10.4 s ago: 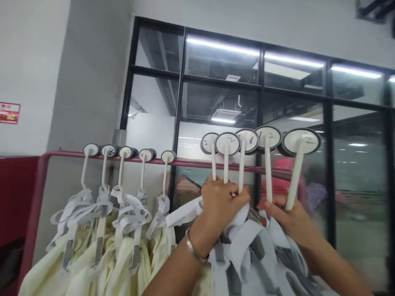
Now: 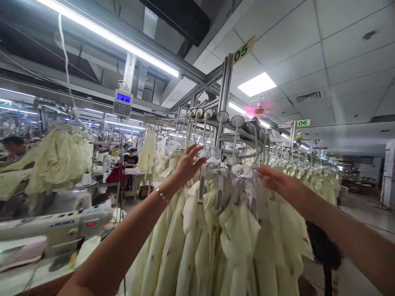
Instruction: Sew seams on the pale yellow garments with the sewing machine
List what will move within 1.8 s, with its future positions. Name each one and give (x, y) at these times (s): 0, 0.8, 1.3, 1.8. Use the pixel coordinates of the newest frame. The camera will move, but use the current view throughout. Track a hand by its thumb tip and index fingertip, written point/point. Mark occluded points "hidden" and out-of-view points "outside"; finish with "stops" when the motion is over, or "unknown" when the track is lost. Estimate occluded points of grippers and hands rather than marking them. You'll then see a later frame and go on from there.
bunch of white roller hangers with pale yellow garments: (219, 189) (216, 162) (342, 218) hidden
left hand: (203, 158)/(202, 148) (221, 135)/(218, 141) unknown
right hand: (264, 178)/(260, 170) (225, 140)/(226, 146) unknown

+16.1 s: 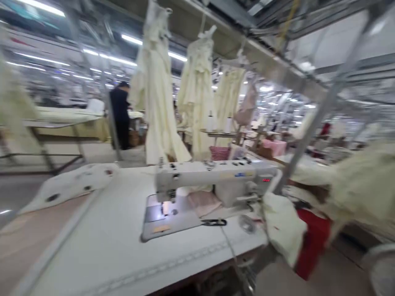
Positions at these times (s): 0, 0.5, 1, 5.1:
pale yellow printed garment: hidden outside outside (144, 252)

